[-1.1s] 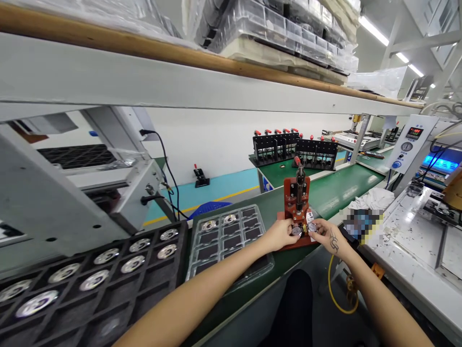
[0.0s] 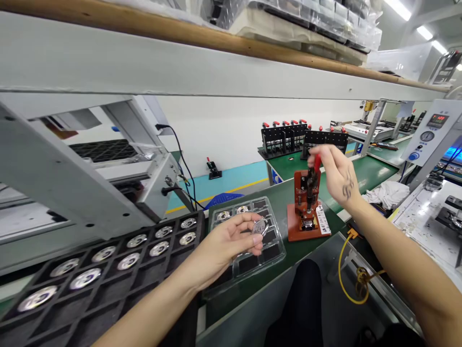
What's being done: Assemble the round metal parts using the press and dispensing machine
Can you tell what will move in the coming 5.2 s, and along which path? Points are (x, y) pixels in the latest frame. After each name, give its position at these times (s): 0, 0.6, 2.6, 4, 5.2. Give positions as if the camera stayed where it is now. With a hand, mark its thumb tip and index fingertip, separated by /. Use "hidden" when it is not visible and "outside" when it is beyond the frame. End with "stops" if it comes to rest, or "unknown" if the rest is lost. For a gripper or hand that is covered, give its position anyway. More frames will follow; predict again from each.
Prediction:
silver watch case: (260, 227) (296, 248) (182, 263) hidden hidden
silver watch case: (243, 209) (243, 209) (293, 221) outside outside
silver watch case: hidden hidden (461, 232) (460, 217) (414, 286)
red-handled press lever: (317, 163) (315, 191) stops
left hand: (265, 234)/(261, 219) (304, 263)/(300, 237) (289, 219)/(286, 220) outside/(461, 217) (417, 301)/(422, 284)
right hand: (321, 147)/(307, 155) (329, 221)/(320, 206) unknown

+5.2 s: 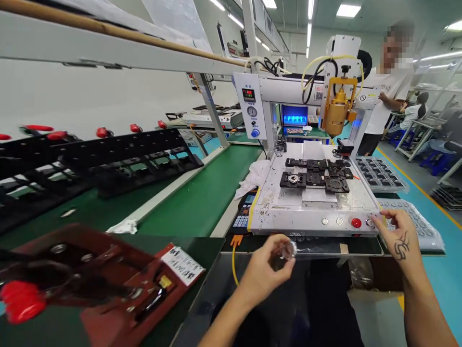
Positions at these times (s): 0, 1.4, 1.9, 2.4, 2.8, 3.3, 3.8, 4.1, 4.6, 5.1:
silver watch case: (288, 250) (327, 269) (330, 252) (317, 261) (300, 269) (297, 277) (297, 280) stops
round silver case-back disc: hidden hidden (345, 254) (335, 258) (323, 265) (315, 273) (316, 278) (317, 277) (315, 274) (319, 277)
left hand: (292, 261)/(291, 243) (324, 279)/(331, 267) (330, 258)/(333, 250) (324, 270)/(316, 256) (298, 267)/(299, 257) (291, 276)/(297, 263) (290, 279)/(297, 265) (290, 279)/(297, 266) (290, 279)/(297, 265) (302, 294)/(297, 265)
right hand: (374, 213)/(379, 212) (339, 261)/(331, 253) (356, 261)/(353, 262) (337, 253)/(337, 256) (325, 260)/(329, 268) (317, 266)/(323, 276) (319, 269)/(325, 279) (319, 269)/(325, 278) (318, 267)/(323, 278) (323, 271)/(326, 279)

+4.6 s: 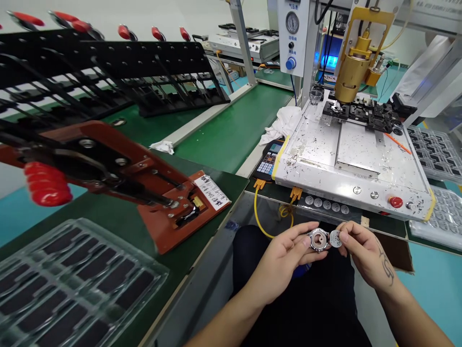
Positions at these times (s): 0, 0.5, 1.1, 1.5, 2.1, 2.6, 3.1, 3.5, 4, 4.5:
silver watch case: (319, 240) (320, 239) (321, 244) (320, 243) (320, 243) (320, 241) (321, 242) (321, 242) (319, 238) (307, 227)
round silver case-back disc: (336, 238) (342, 243) (348, 254) (348, 253) (346, 248) (341, 241) (323, 245) (322, 245) hidden hidden
left hand: (313, 237)/(319, 225) (326, 255)/(320, 225) (329, 261)/(323, 232) (330, 258)/(325, 232) (330, 255)/(324, 228) (318, 238)/(322, 226) (321, 243)/(325, 228) (322, 245)/(328, 230) (319, 248)/(323, 230) (309, 237)/(307, 231)
right hand: (341, 233)/(343, 244) (348, 239)/(349, 248) (356, 251)/(356, 259) (355, 249)/(356, 256) (353, 244)/(354, 251) (347, 238)/(347, 246) (328, 240)/(332, 248) (328, 241)/(331, 248) (325, 243)/(330, 243) (309, 234)/(310, 233)

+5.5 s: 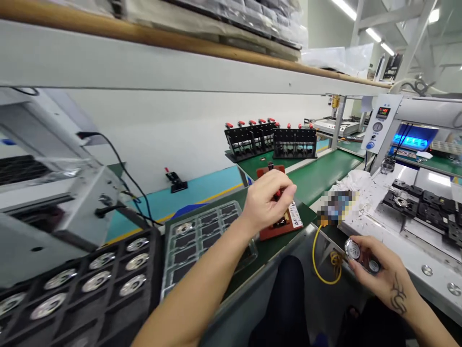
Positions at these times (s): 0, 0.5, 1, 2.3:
silver watch case: hidden (276, 221) (277, 219) outside
silver watch case: (352, 250) (316, 222) (294, 216) (254, 228)
red-handled press lever: (279, 194) (270, 141) (270, 151) (269, 150)
left hand: (298, 191)/(294, 200) (262, 132)/(264, 136) (280, 224)/(281, 220) (39, 303)/(42, 304)
right hand: (353, 260)/(350, 242) (314, 232)/(314, 221) (292, 222)/(291, 214) (264, 142)/(257, 145)

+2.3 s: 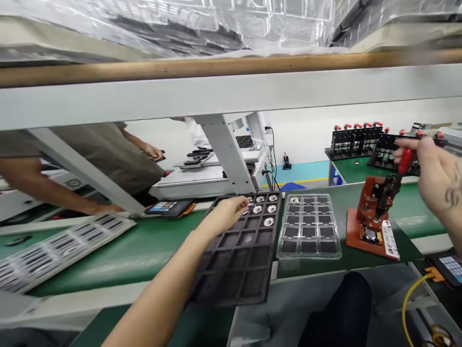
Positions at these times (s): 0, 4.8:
silver watch case: (245, 208) (270, 224)
silver watch case: (295, 200) (374, 241)
red-handled press lever: (406, 160) (390, 197)
left hand: (251, 207)/(250, 208) (369, 237)/(367, 239)
right hand: (419, 152)/(394, 151) outside

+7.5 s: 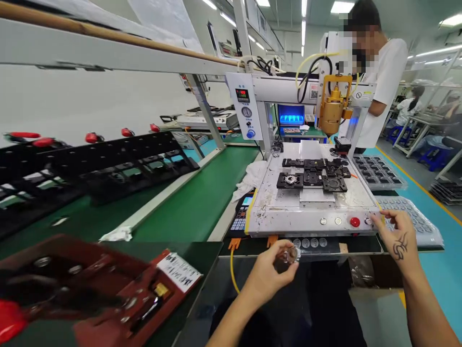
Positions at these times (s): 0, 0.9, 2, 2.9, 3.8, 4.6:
silver watch case: (290, 254) (315, 272) (307, 267) (295, 279) stops
round silver case-back disc: hidden hidden (327, 258) (309, 276) (301, 286) hidden
left hand: (294, 264)/(293, 248) (313, 281)/(318, 268) (314, 276)/(306, 260) (289, 279)/(296, 264) (296, 286)/(301, 268) (296, 291)/(299, 264)
right hand: (375, 215)/(380, 212) (326, 256)/(321, 247) (325, 258)/(327, 258) (311, 269)/(318, 280) (303, 279)/(311, 286) (301, 285)/(300, 279)

